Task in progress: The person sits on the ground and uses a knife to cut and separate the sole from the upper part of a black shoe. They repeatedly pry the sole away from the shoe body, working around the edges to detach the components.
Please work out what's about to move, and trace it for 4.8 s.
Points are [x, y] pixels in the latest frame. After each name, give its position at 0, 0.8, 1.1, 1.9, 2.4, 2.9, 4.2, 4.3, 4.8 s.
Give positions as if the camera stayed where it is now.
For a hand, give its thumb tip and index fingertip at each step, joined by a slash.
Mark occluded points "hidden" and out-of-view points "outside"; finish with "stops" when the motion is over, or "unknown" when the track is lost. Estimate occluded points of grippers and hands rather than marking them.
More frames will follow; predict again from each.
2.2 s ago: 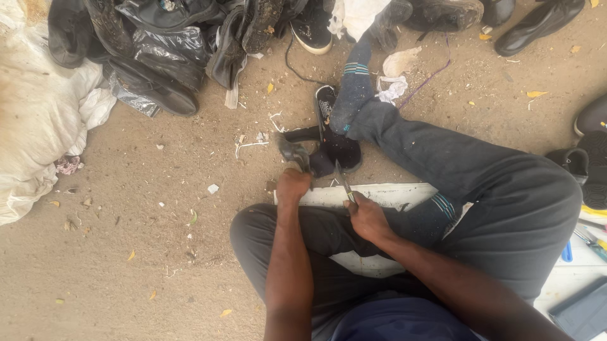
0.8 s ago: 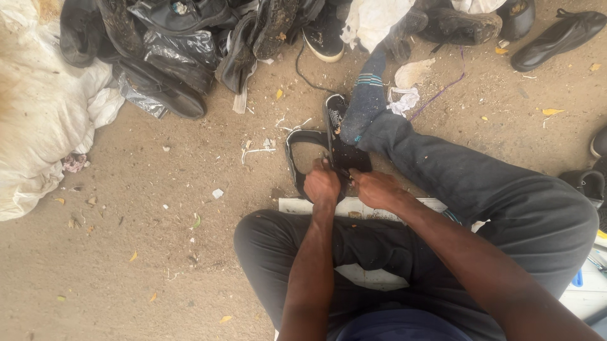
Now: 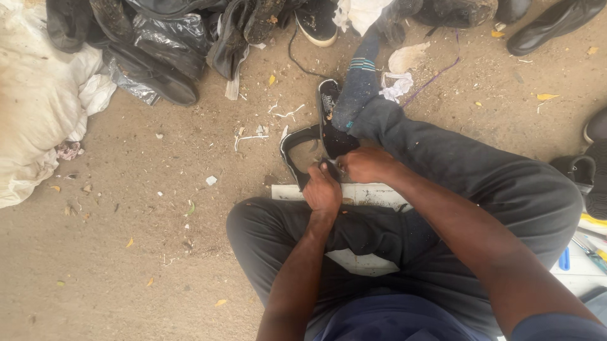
knife with yellow and white handle: [335, 165] [369, 174] [363, 160] [330, 189] [349, 184] [365, 180] [354, 174] [354, 174] [353, 183]
black shoe with white-stitched sole: [335, 123] [339, 123] [340, 127] [342, 137] [342, 137] [304, 173] hidden hidden hidden
black fabric shoe upper: [302, 152] [308, 156] [313, 155] [331, 198] hidden hidden hidden hidden hidden
black slip-on shoe with stitched sole: [228, 43] [228, 43] [228, 43] [228, 43] [228, 43] [228, 43] [292, 140] [290, 141] [289, 154]
left hand: [325, 165]/[318, 163] [348, 153]/[331, 137] [350, 160]/[328, 143] [306, 189]/[318, 188] [332, 167]/[320, 165] [270, 176]/[271, 173] [288, 153]/[266, 139] [284, 152]/[267, 143] [286, 169]/[276, 163]
right hand: [346, 170]/[339, 166] [383, 184]/[381, 174] [379, 176]/[376, 165] [330, 230]/[334, 183] [474, 126]/[488, 115] [373, 205]/[374, 183] [364, 191]/[365, 177] [363, 191]/[364, 178] [365, 202]/[366, 187]

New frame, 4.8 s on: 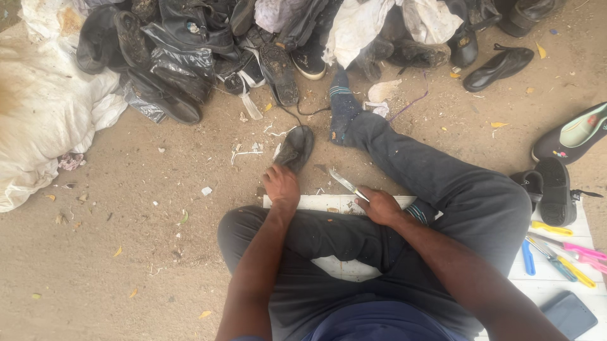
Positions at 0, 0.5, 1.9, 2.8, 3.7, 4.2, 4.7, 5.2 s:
knife with yellow and white handle: [347, 185] [344, 190] [320, 163] [322, 175] [326, 180] [343, 192] [364, 200] [368, 206]
black slip-on shoe with stitched sole: [293, 153] [294, 155] [316, 142] [316, 142] [322, 141] [337, 147] [352, 154] [354, 158]
left hand: [288, 173]/[278, 169] [287, 170]/[283, 169] [310, 167]/[310, 162] [308, 166]/[306, 161] [313, 165]/[311, 161] [336, 175]/[335, 171] [359, 180]/[358, 175] [360, 179]/[359, 175]
right hand: [358, 200]/[358, 189] [353, 209]/[353, 193] [341, 188]/[336, 166] [341, 199]/[336, 177] [332, 193]/[329, 198] [345, 204]/[346, 212] [362, 204]/[363, 207] [365, 213]/[370, 205]

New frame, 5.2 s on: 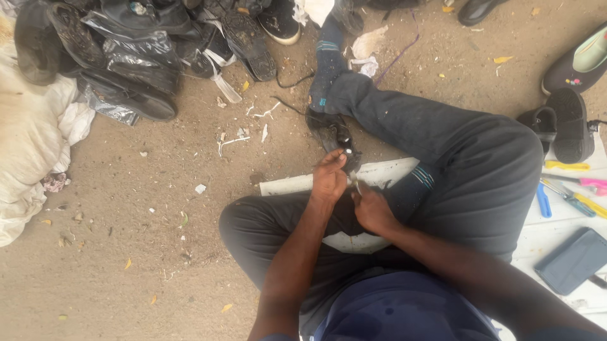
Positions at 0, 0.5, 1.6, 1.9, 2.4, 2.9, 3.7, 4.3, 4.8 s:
knife with yellow and white handle: [356, 185] [351, 192] [342, 181] [342, 181] [343, 171] [324, 153] [322, 177] [336, 167] [341, 173]
black slip-on shoe with stitched sole: [332, 136] [333, 140] [335, 140] [336, 140] [288, 155] [296, 155] [299, 147] [310, 149] [313, 148]
black fabric shoe upper: hidden hidden hidden hidden hidden hidden [287, 136] [300, 132] [296, 139]
left hand: [344, 156]/[342, 151] [344, 170]/[348, 160] [347, 134]/[345, 132] [340, 162]/[349, 155] [326, 151]/[325, 145] [307, 131]/[305, 130] [287, 126]/[288, 128] [317, 139]/[300, 144] [302, 139]/[298, 146]
right hand: [353, 194]/[358, 183] [348, 202]/[344, 199] [338, 192]/[336, 197] [336, 184]/[335, 190] [346, 184]/[349, 181] [326, 169]/[330, 170] [327, 192]/[332, 191] [340, 177]/[343, 174] [346, 182]/[352, 190]

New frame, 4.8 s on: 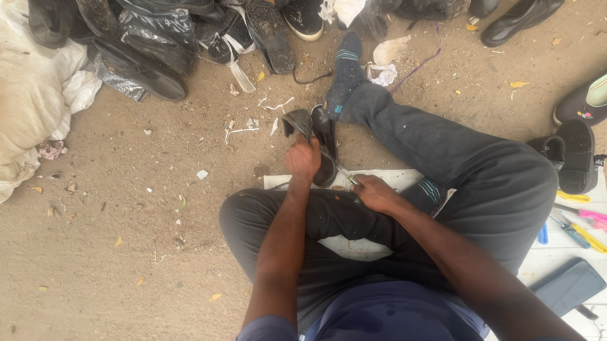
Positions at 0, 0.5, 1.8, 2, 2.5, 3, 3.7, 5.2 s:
knife with yellow and white handle: [347, 174] [342, 185] [331, 172] [321, 191] [334, 140] [325, 148] [337, 158] [344, 163]
black slip-on shoe with stitched sole: [322, 146] [324, 143] [334, 144] [330, 145] [335, 148] [329, 139] [331, 142] [338, 147]
black fabric shoe upper: [305, 135] [309, 142] [310, 151] [300, 152] [306, 159] [303, 155] [303, 161] [308, 130]
left hand: [312, 136]/[307, 143] [311, 133]/[307, 143] [291, 137]/[299, 141] [270, 136]/[258, 129] [304, 139]/[300, 130] [310, 135]/[304, 135] [304, 138]/[298, 138] [310, 135]/[300, 121]
right hand: [351, 184]/[356, 192] [344, 195]/[346, 202] [325, 194]/[329, 192] [330, 212]/[337, 197] [344, 156]/[341, 137] [335, 163]/[333, 147] [349, 167]/[345, 155] [357, 176]/[352, 163]

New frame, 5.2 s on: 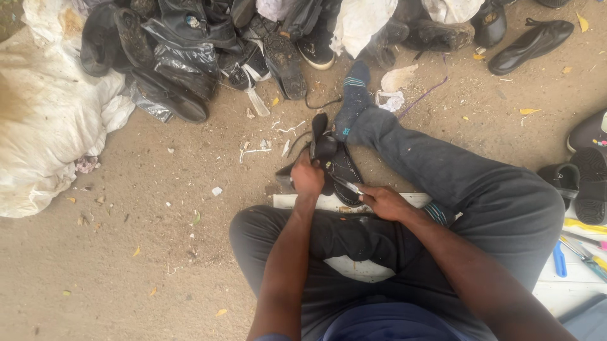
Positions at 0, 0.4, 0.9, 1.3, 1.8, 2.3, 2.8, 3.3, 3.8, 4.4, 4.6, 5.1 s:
knife with yellow and white handle: [349, 186] [333, 179] [376, 160] [410, 145] [352, 176] [356, 179] [359, 164] [357, 168] [357, 160] [358, 169] [357, 156] [360, 165]
black fabric shoe upper: [315, 154] [329, 207] hidden hidden hidden hidden hidden hidden hidden hidden hidden hidden
small black strap shoe: [245, 68] [245, 68] [245, 68] [245, 68] [245, 68] [233, 72] [279, 132] [269, 151] [317, 172] [317, 172] [317, 172] [327, 173]
long white fabric strip: [255, 97] [255, 97] [255, 97] [255, 97] [255, 97] [255, 97] [277, 97] [255, 112] [287, 157] [318, 158] [322, 147] [398, 127]
left hand: [317, 160]/[308, 146] [338, 212]/[334, 208] [319, 175]/[310, 170] [321, 176]/[319, 179] [191, 74]/[179, 74] [244, 86]/[222, 82] [280, 141]/[277, 120] [255, 146]/[258, 143] [291, 176]/[299, 173] [320, 175]/[323, 173] [344, 179]/[343, 173] [325, 189]/[320, 181]
right hand: [362, 198]/[357, 186] [342, 217]/[340, 180] [427, 135]/[438, 116] [404, 173]/[407, 160] [362, 194]/[363, 177] [365, 196]/[365, 180] [364, 183]/[365, 167] [364, 185]/[367, 168] [362, 181]/[364, 165] [358, 198]/[354, 173] [353, 180]/[354, 177] [465, 123]/[474, 119]

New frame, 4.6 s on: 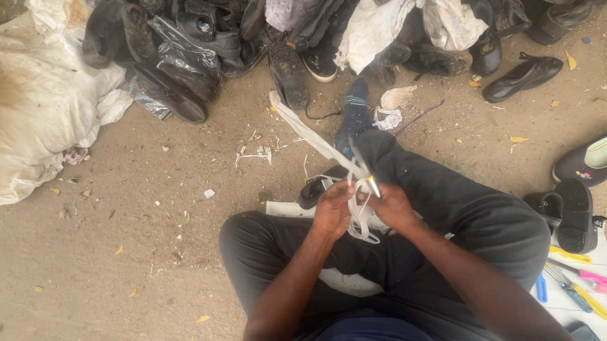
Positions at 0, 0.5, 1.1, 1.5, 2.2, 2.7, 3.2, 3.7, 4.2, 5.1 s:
knife with yellow and white handle: [365, 170] [367, 180] [369, 192] [371, 193] [416, 166] outside [382, 186] [401, 148] [394, 170] [328, 171]
small black strap shoe: [321, 187] [332, 184] [336, 163] [337, 163] [375, 182] [586, 225] [575, 226] stops
long white fabric strip: [341, 161] [426, 149] outside stops
black shoe with muddy sole: [287, 75] [287, 75] [287, 75] [287, 75] [287, 75] [287, 75] [289, 68] [306, 150] [312, 157] [326, 155]
left hand: [352, 193]/[351, 187] [329, 201]/[325, 192] [327, 180]/[325, 171] [330, 177]/[327, 171] [382, 220]/[381, 207] [311, 166]/[308, 156] [315, 91]/[287, 81] [280, 162]/[274, 162] [311, 184]/[303, 170] [317, 170]/[315, 164]
right hand: [360, 195]/[360, 191] [474, 149]/[483, 145] [377, 212]/[380, 209] [377, 212]/[382, 201] [388, 183]/[401, 182] [557, 155]/[570, 149] [406, 198]/[409, 192] [402, 173]/[409, 174] [401, 196]/[413, 195] [340, 188]/[343, 178]

